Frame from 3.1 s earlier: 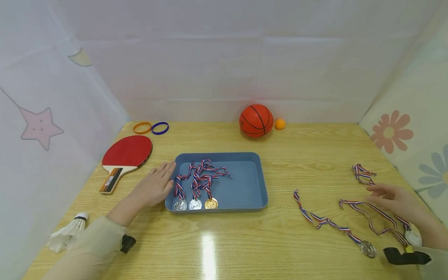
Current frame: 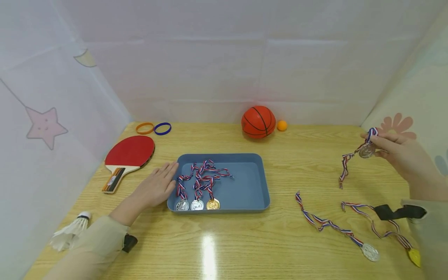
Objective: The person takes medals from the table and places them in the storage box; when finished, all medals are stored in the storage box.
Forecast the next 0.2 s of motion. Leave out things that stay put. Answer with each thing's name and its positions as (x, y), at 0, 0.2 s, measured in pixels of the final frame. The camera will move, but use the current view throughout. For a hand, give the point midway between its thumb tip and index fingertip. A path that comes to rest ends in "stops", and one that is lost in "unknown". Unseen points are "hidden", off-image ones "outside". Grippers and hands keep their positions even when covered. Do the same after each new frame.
silver medal with striped ribbon: (368, 150) (360, 142)

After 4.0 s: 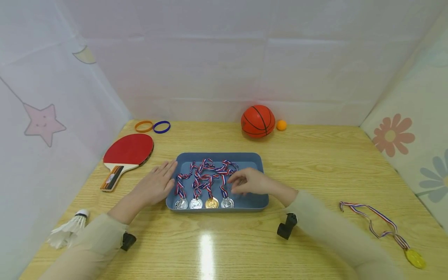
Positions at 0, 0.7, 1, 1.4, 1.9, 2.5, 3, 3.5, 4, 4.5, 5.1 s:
silver medal with striped ribbon: hidden (367, 251) (367, 251) (367, 251) (366, 250) (346, 220) (331, 196) (314, 183) (283, 182) (252, 195) (243, 201)
right hand: (225, 188) (285, 183) (317, 199) (334, 227) (338, 230) (336, 198) (326, 173) (306, 158) (272, 158) (242, 176) (231, 181)

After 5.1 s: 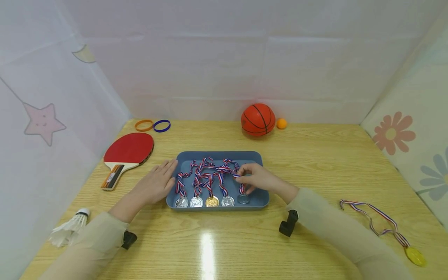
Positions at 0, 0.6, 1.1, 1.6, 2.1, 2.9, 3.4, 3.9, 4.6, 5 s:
gold medal with striped ribbon: (416, 256) (416, 256) (416, 256) (416, 256) (415, 256) (415, 256) (394, 230) (373, 203) (342, 181) (333, 173)
right hand: (231, 180) (230, 183) (232, 179) (261, 171) (335, 177) (380, 227) unknown

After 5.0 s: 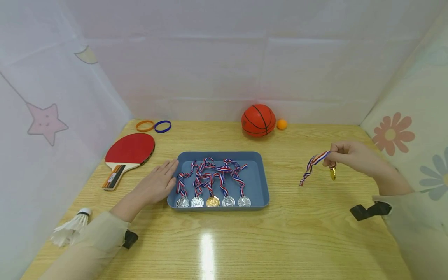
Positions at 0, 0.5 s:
gold medal with striped ribbon: (333, 173) (306, 163)
right hand: (324, 159) (296, 143)

